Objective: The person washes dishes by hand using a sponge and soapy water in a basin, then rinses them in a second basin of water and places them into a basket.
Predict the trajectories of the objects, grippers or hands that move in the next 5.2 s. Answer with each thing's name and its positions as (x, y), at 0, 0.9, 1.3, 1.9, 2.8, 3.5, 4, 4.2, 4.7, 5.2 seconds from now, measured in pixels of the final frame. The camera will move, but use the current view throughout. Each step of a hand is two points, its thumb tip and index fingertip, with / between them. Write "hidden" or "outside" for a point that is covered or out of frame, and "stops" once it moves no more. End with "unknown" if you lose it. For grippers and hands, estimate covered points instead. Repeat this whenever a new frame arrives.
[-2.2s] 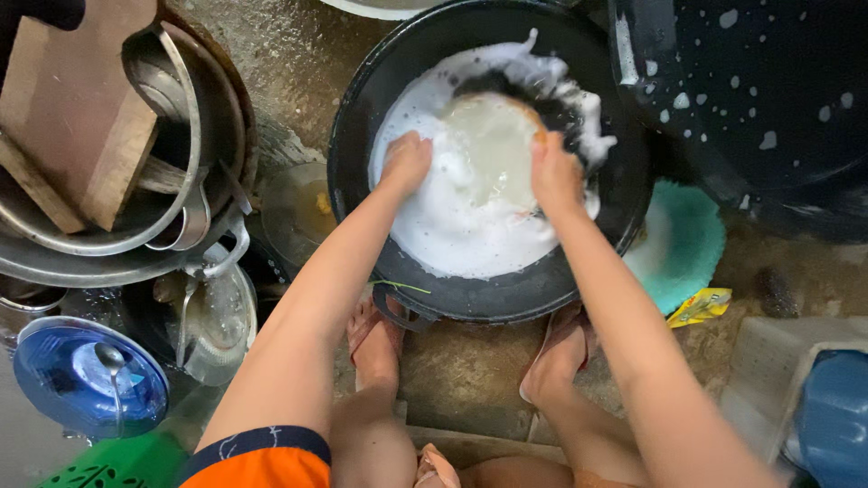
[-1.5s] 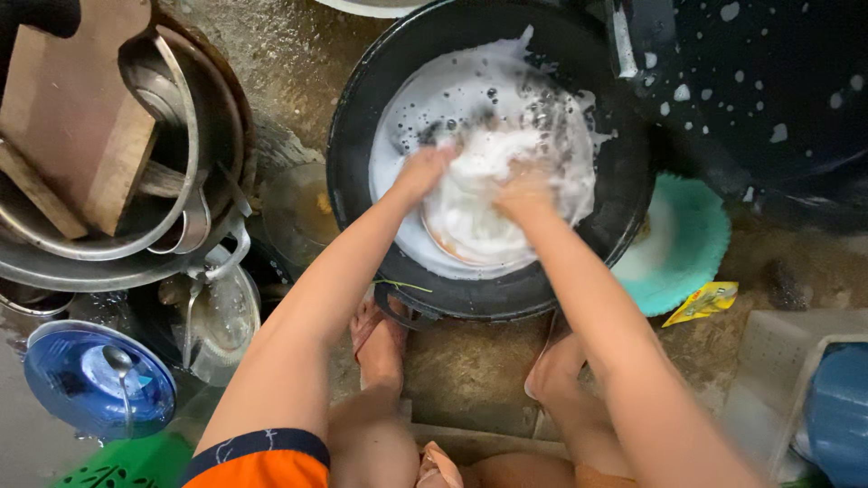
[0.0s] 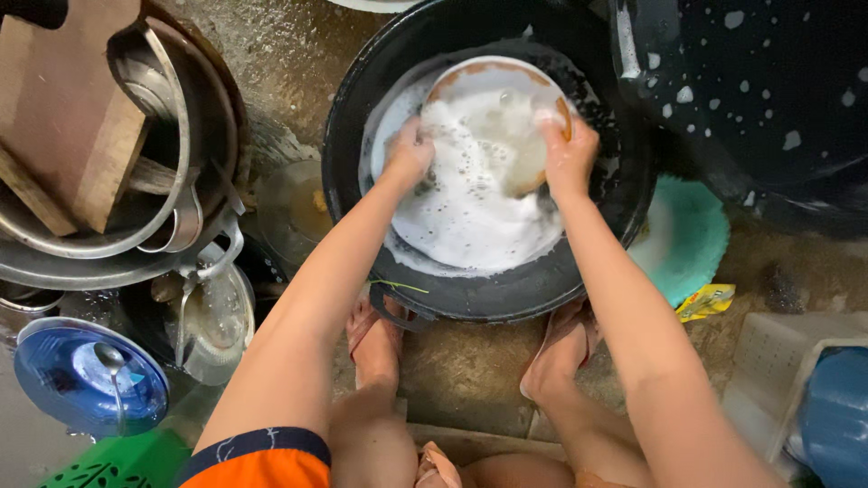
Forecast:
white bowl with orange patterned rim: (496, 125) (489, 153) (491, 126) (543, 141) outside outside (707, 41) (697, 37) (709, 24) (716, 15)
left hand: (427, 135)/(421, 118) (440, 156)/(431, 157) (442, 122)/(440, 128) (462, 135)/(457, 128) (710, 25)/(716, 2) outside outside outside/(666, 7) outside outside
right hand: (544, 121)/(548, 122) (533, 145)/(531, 134) (548, 112)/(541, 87) (630, 150)/(631, 120) outside outside (793, 8)/(781, 9) (754, 31)/(780, 34) outside outside

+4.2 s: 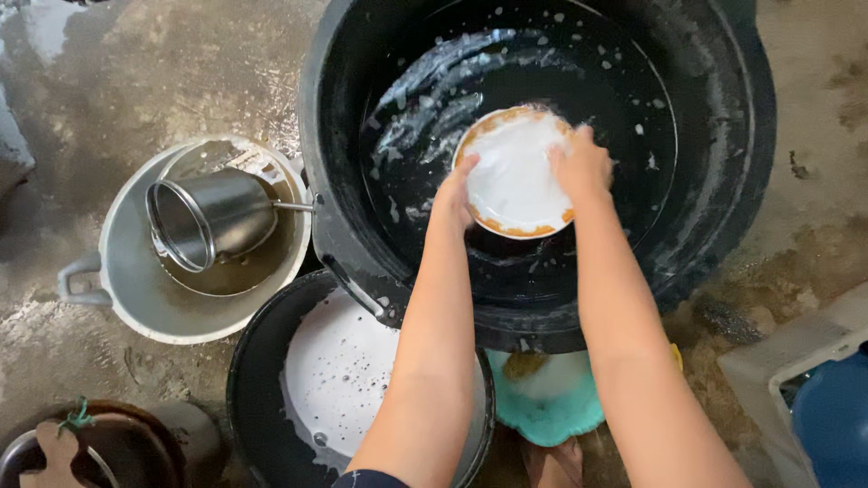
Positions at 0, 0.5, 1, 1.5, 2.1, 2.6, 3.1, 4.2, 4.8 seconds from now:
white bowl with orange patterned rim: (518, 172) (509, 171) (509, 165) (509, 157) (493, 167) (480, 163) (474, 191) (487, 180) (468, 122)
left hand: (476, 158)/(488, 160) (453, 152)/(475, 149) (459, 147)/(475, 140) (467, 167)/(469, 157) (470, 181)/(443, 153) (474, 176)/(443, 148) (482, 166)/(451, 132) (521, 199)/(520, 167) (477, 137)/(497, 128)
right hand: (553, 153)/(581, 139) (449, 183)/(452, 142) (451, 181)/(462, 140) (542, 140)/(565, 133) (531, 145)/(522, 147) (526, 134)/(512, 141) (515, 150)/(500, 167) (521, 170)/(519, 167) (510, 144)/(489, 110)

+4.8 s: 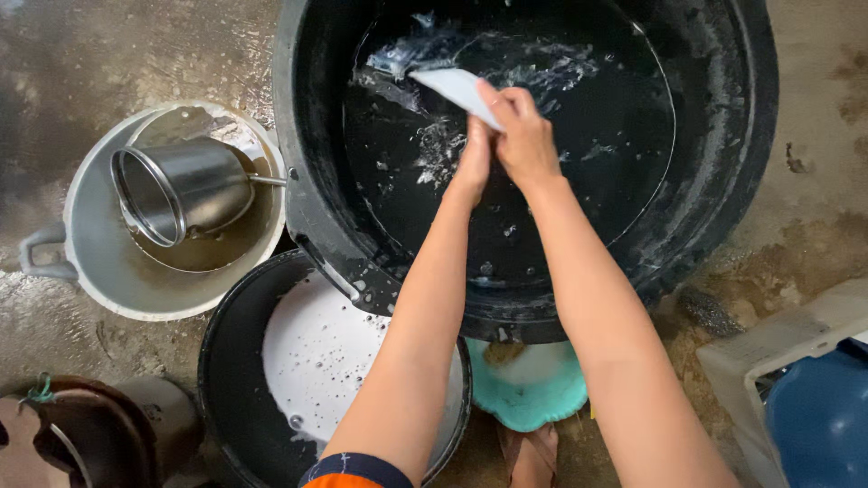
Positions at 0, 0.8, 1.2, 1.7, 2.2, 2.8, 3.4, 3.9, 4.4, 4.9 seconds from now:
white bowl with orange patterned rim: (461, 95) (496, 142) (499, 160) (478, 172) (489, 144) (503, 145) (507, 159) (497, 160) (496, 149) (489, 109)
left hand: (470, 112)/(492, 102) (455, 124)/(470, 122) (444, 116)/(456, 139) (442, 129)/(418, 130) (517, 160)/(519, 120) (459, 120)/(424, 127) (470, 119)/(481, 137) (467, 120)/(475, 131) (422, 121)/(440, 140) (458, 106)/(440, 103)
right hand: (506, 121)/(483, 82) (466, 149)/(456, 112) (543, 110)/(547, 114) (510, 140)/(499, 135) (528, 115)/(521, 114) (566, 93)/(541, 106) (505, 120)/(509, 99) (495, 126)/(500, 104) (549, 115)/(548, 126) (520, 92)/(511, 72)

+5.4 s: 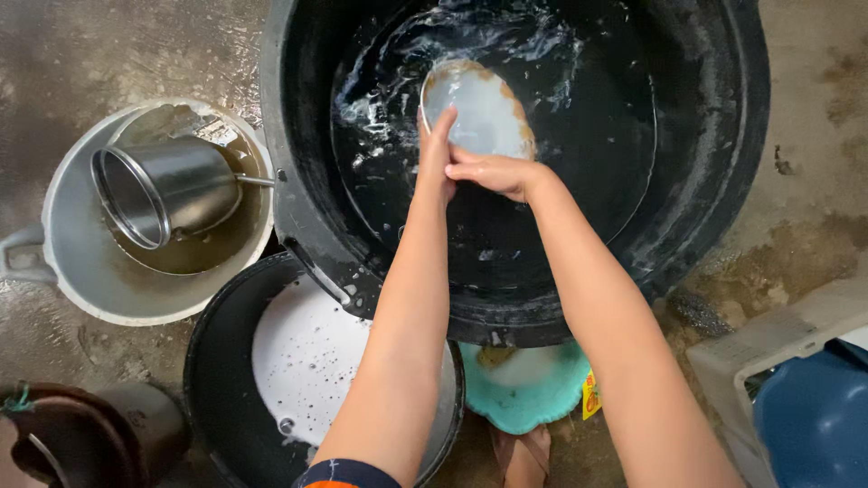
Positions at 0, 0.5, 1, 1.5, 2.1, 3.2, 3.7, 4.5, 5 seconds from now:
white bowl with orange patterned rim: (477, 119) (490, 155) (503, 142) (479, 128) (487, 153) (491, 149) (496, 135) (477, 122) (524, 204)
left hand: (444, 112)/(437, 104) (449, 136)/(458, 127) (425, 114)/(459, 117) (442, 147)/(440, 134) (431, 160)/(420, 144) (434, 146)/(415, 132) (443, 162)/(423, 145) (418, 125)/(408, 113) (399, 160)/(386, 133)
right hand: (449, 168)/(438, 138) (499, 179)/(537, 131) (435, 157)/(431, 109) (511, 137)/(556, 78) (525, 163)/(543, 169) (531, 147)/(532, 145) (541, 118)/(539, 108) (527, 113)/(525, 85) (581, 203)/(573, 173)

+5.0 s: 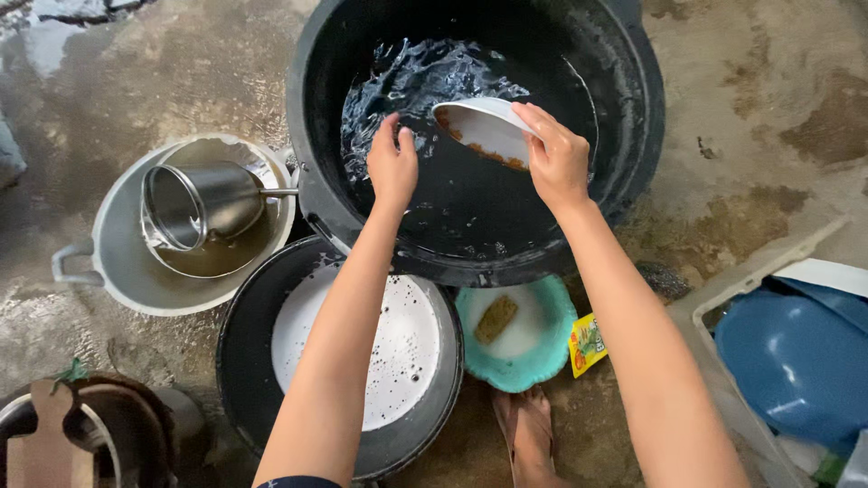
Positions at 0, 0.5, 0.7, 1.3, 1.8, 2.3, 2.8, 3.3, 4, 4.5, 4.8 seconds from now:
white bowl with orange patterned rim: (491, 131) (528, 214) (545, 252) (570, 303) (617, 367) (678, 418) outside (841, 431) outside outside outside
left hand: (405, 131)/(395, 115) (466, 185)/(465, 175) (480, 195)/(480, 184) (508, 215)/(517, 218) (562, 264)/(567, 251) (607, 307)/(611, 292) (675, 370)/(689, 360) (701, 335)/(706, 331) (728, 296)/(734, 291) (698, 281)/(700, 269) (705, 289)/(706, 269)
right hand: (527, 130)/(518, 102) (578, 195)/(568, 168) (593, 225)/(579, 198) (612, 299)/(600, 284) (658, 356)/(642, 343) (693, 404)/(696, 383) (737, 453)/(767, 440) (791, 418)/(817, 409) outside outside outside

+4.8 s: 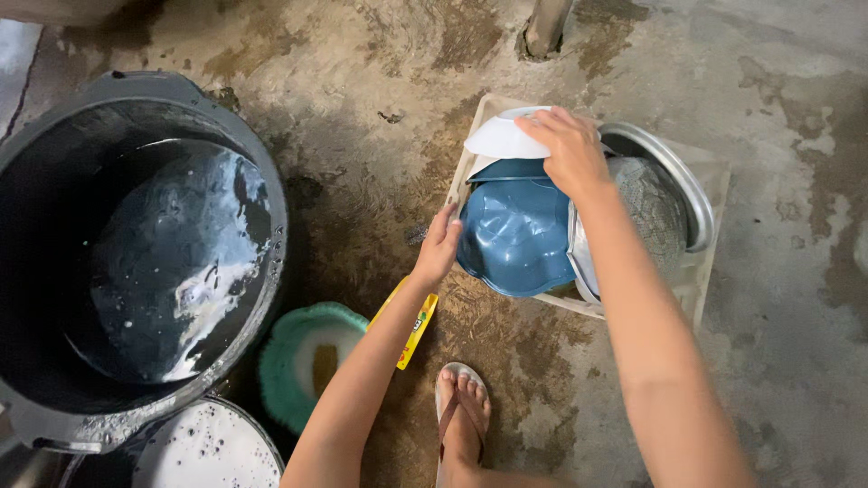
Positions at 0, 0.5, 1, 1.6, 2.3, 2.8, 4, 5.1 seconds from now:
left hand: (458, 222)/(456, 204) (462, 226)/(453, 206) (492, 245)/(457, 205) (472, 226)/(446, 197) (445, 225)/(410, 184) (394, 234)/(353, 194) (191, 340)/(124, 327) outside
right hand: (557, 152)/(521, 121) (551, 147)/(523, 121) (497, 163)/(518, 123) (501, 168)/(524, 129) (472, 192)/(494, 137) (415, 208)/(424, 149) (187, 324)/(142, 274) outside

